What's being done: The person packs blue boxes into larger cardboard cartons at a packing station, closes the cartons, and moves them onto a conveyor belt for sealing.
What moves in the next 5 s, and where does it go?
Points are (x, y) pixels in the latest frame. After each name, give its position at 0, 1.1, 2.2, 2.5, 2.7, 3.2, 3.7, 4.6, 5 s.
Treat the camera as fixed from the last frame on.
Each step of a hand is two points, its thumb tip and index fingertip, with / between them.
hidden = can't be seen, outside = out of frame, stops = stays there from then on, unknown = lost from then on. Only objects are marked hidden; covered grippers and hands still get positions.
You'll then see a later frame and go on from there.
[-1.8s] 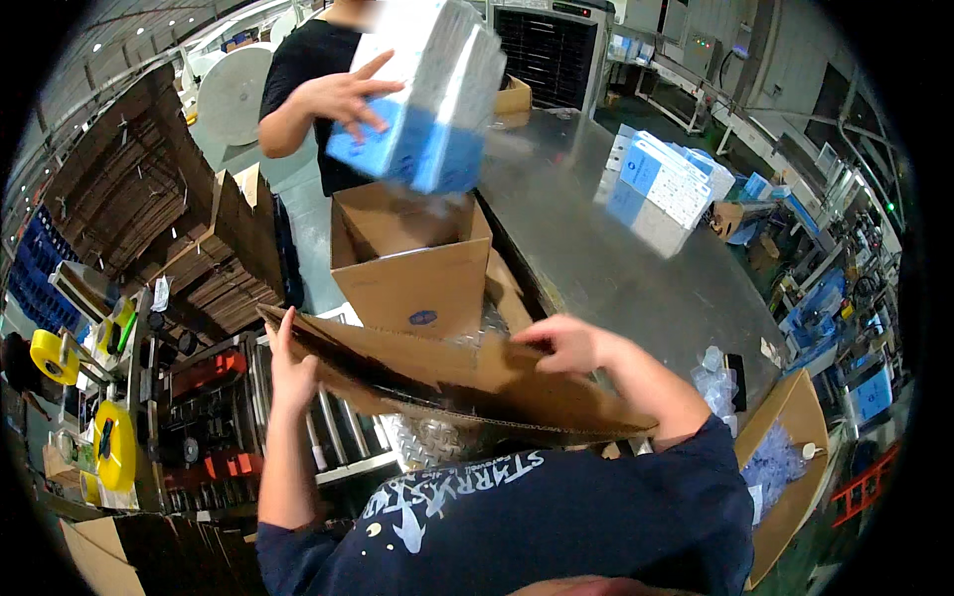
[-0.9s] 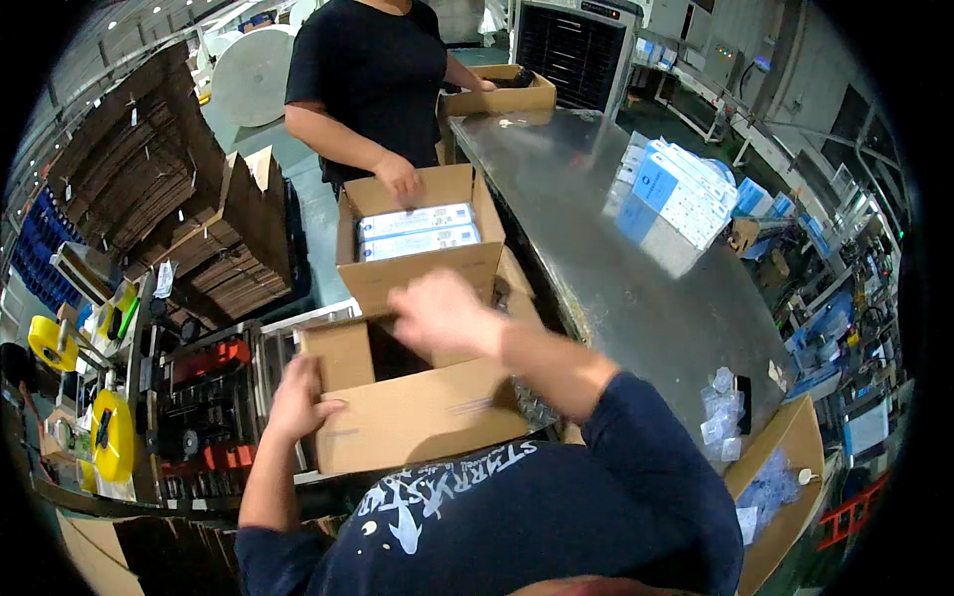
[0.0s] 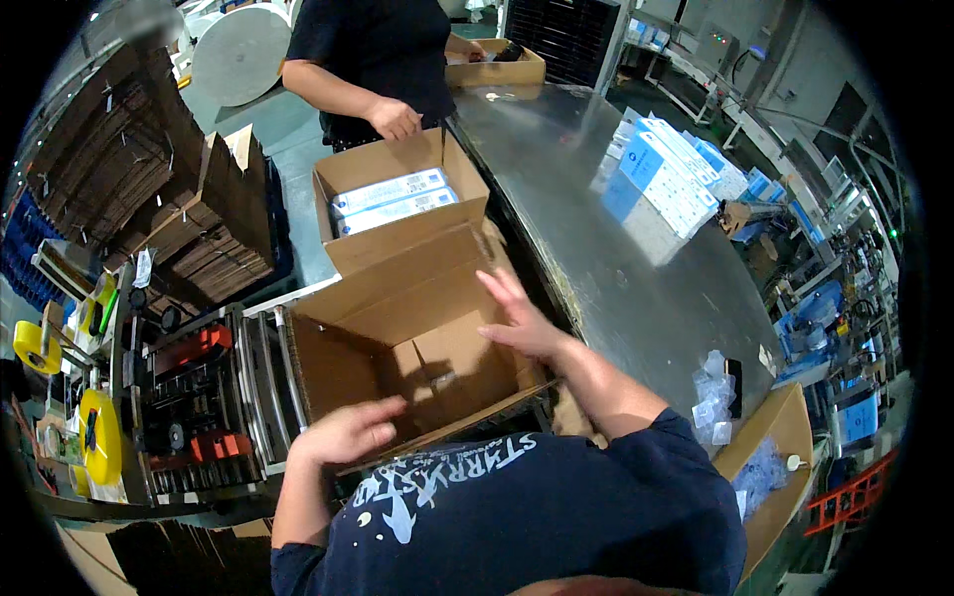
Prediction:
brown cardboard carton: (417, 350) (462, 342) (443, 316) stops
bunch of three blue-white tissue packs: (668, 176) (668, 176) (645, 170) (650, 166) (647, 166) (639, 178) (626, 180) (652, 244) (647, 261)
left hand: (379, 428)/(384, 398) (503, 321)/(504, 300) (580, 299)/(579, 274) (583, 296)/(582, 272) (582, 296)/(581, 272) (579, 300)/(579, 274) (573, 177)/(557, 180) (575, 289)/(577, 249) (570, 318)/(581, 284)
right hand: (499, 322)/(483, 279) (561, 360)/(556, 353) (674, 189)/(683, 180) (669, 197)/(675, 173) (664, 195)/(669, 175) (665, 182)/(673, 178) (645, 207)/(649, 187) (686, 322)/(682, 285) (665, 347)/(671, 311)

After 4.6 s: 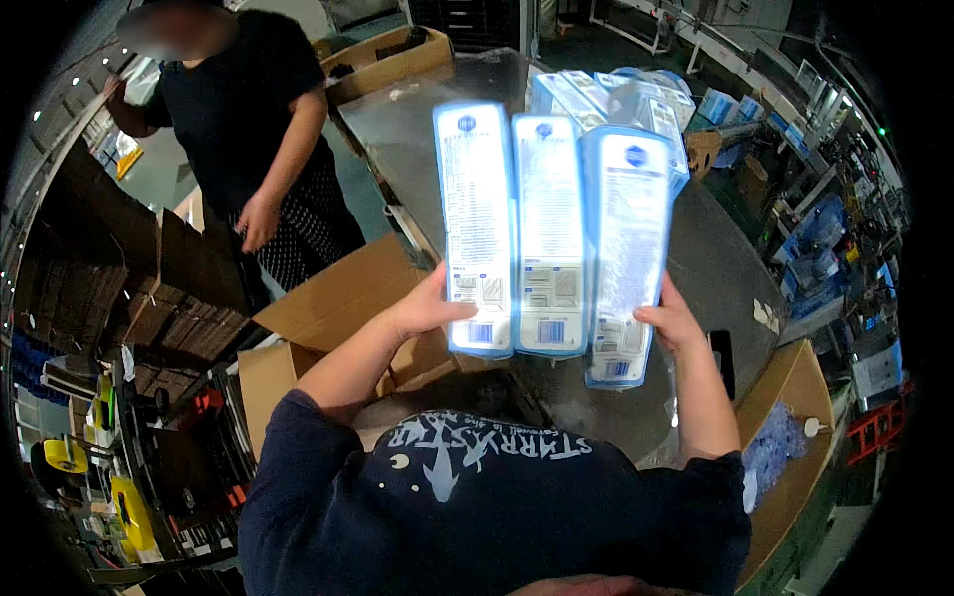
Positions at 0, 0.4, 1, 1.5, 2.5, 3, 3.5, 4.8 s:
bunch of three blue-white tissue packs: (552, 238) (520, 279) (354, 425) (396, 413) (370, 396) (377, 415) (373, 419) (360, 401)
small clear plastic hook: hidden hidden hidden (679, 372) (665, 320) (490, 356) (453, 381) (432, 418)
left hand: (474, 311)/(477, 257) (461, 352)/(473, 307) (345, 380)/(346, 347) (359, 420)/(361, 397) (409, 435)/(415, 389) (432, 452)/(445, 424) (382, 426)/(394, 382) (375, 430)/(363, 377)
right hand: (630, 319)/(627, 267) (600, 359)/(610, 307) (484, 462)/(462, 431) (661, 387)/(667, 367) (668, 321)/(672, 318) (493, 350)/(498, 348) (456, 375)/(459, 378) (433, 410)/(432, 413)

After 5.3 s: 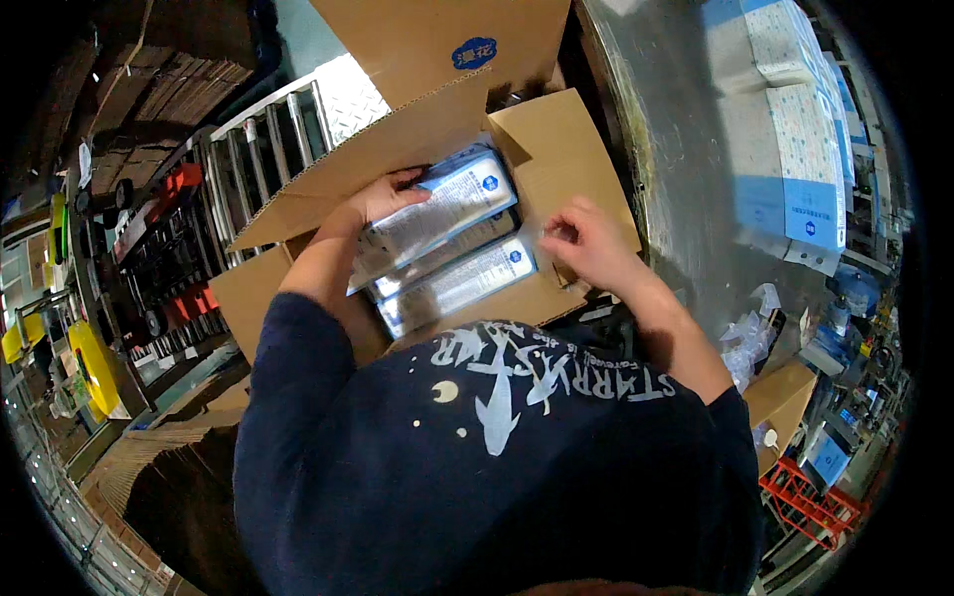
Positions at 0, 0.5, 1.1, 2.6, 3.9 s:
bunch of three blue-white tissue packs: (444, 241) (430, 236) (484, 229) hidden hidden
bunch of three blue-white tissue packs: (812, 167) (812, 167) (804, 162) (761, 117) (399, 222)
small clear plastic hook: (537, 238) (483, 159) hidden hidden hidden
left hand: (426, 200)/(425, 166) (466, 209)/(476, 188) (591, 156)/(605, 135) (675, 102)/(679, 65) (360, 239)/(348, 187)
right hand: (545, 239)/(553, 233) (498, 168)/(496, 155) (810, 212)/(831, 220) (803, 151)/(806, 129) (525, 276)/(514, 243)

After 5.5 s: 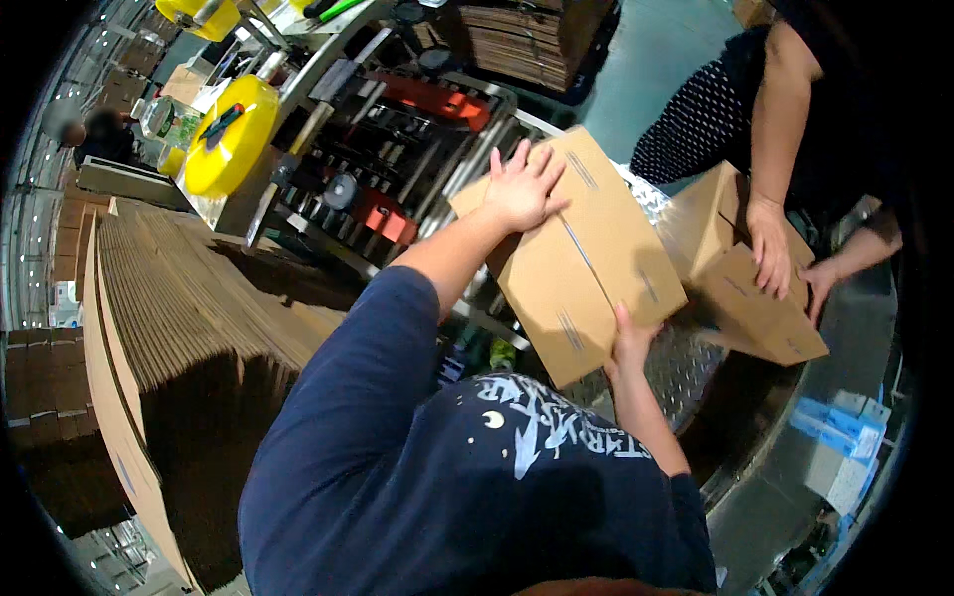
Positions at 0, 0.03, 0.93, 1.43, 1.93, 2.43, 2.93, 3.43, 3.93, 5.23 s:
brown cardboard carton: (574, 253) (559, 238) (405, 123) (379, 232) hidden hidden hidden hidden hidden hidden
brown cardboard carton: (116, 417) (116, 417) (116, 417) (128, 474) outside (663, 471) (670, 409) (666, 382) (705, 356) (704, 380)
left hand: (567, 208)/(556, 162) (557, 208)/(546, 161) (424, 164)/(394, 113) (143, 459)/(120, 432) unknown
right hand: (619, 306)/(652, 303) (606, 283)/(641, 279) (576, 399)/(575, 391) (638, 413)/(635, 398) (671, 543)/(707, 508) (695, 537)/(703, 513) (753, 427)/(778, 400) (747, 348)/(758, 312) (779, 424)/(771, 407) (844, 418)/(853, 411)

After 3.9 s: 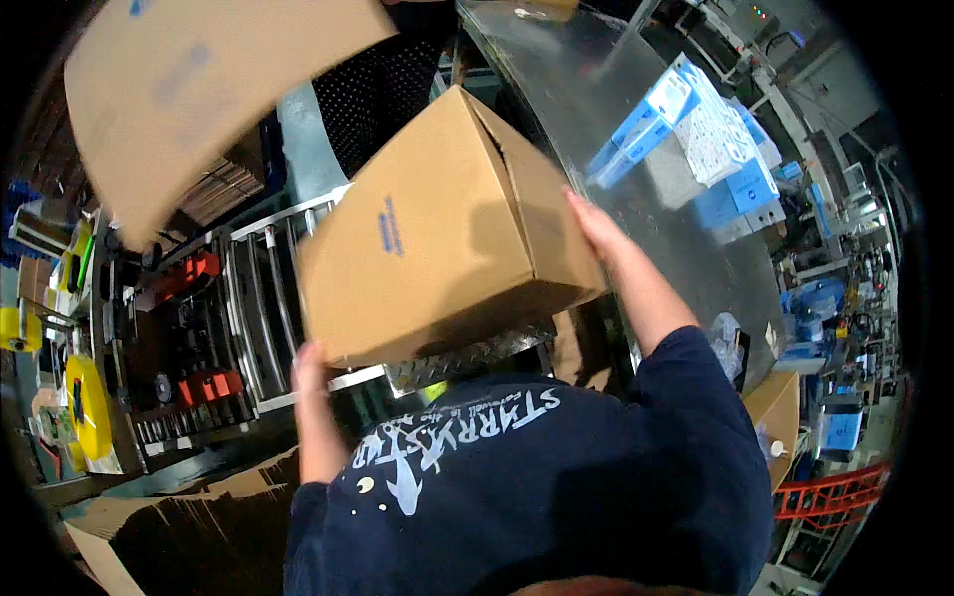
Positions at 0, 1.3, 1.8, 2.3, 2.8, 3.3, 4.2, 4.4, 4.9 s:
brown cardboard carton: (447, 238) (465, 250) stops
bunch of three blue-white tissue packs: (686, 127) (694, 131) (655, 133) (650, 120) (684, 236) (713, 203) (477, 280) (536, 268) (475, 277)
small clear plastic hook: hidden hidden hidden hidden hidden hidden (692, 357) (650, 288) (656, 264)
left hand: (309, 341)/(317, 340) (449, 298)/(431, 273) (580, 161)/(577, 136) (596, 108)/(592, 111) (664, 222)/(643, 205) (644, 247)/(648, 193) (415, 344)/(428, 320) (531, 285)/(537, 267) (439, 283)/(437, 288)
right hand: (571, 197)/(558, 198) (641, 125)/(646, 112) (710, 140)/(722, 135) (679, 138)/(690, 113) (715, 267)/(701, 259) (700, 295)/(707, 271) (687, 357)/(700, 342) (652, 292)/(654, 279) (656, 260)/(657, 247)

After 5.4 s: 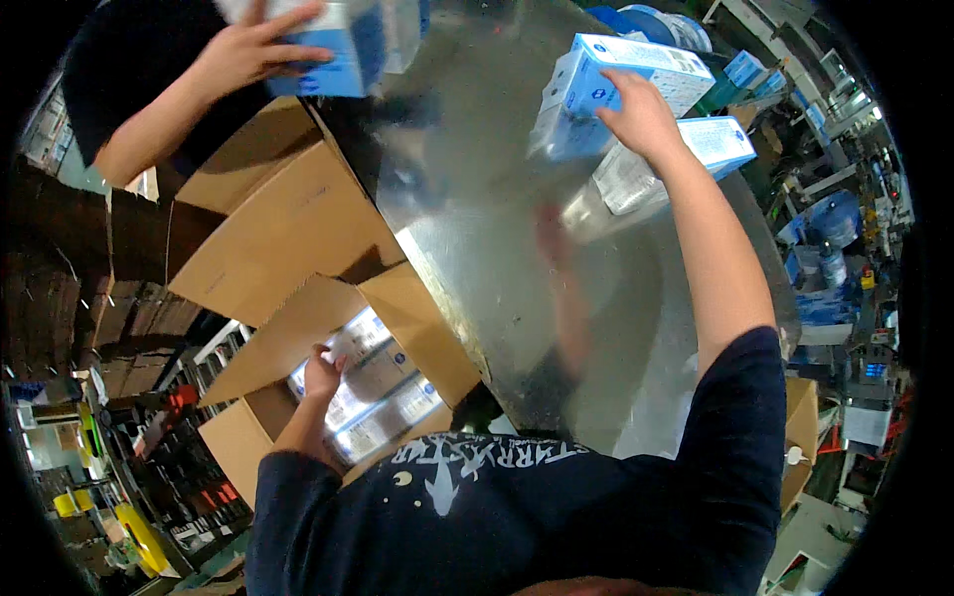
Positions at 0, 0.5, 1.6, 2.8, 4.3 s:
brown cardboard carton: (343, 380) (343, 380) (343, 380) (343, 380) (322, 416)
bunch of three blue-white tissue packs: (656, 104) (645, 114) (584, 141) (539, 258) (314, 432)
left hand: (345, 356)/(331, 350) (468, 227)/(460, 188) (451, 200)/(436, 172) (358, 352)/(333, 212) (305, 510)/(298, 456)
right hand: (609, 111)/(613, 75) (588, 76)/(591, 53) (601, 178)/(610, 172) (673, 298)/(621, 272) (401, 442)/(393, 425)

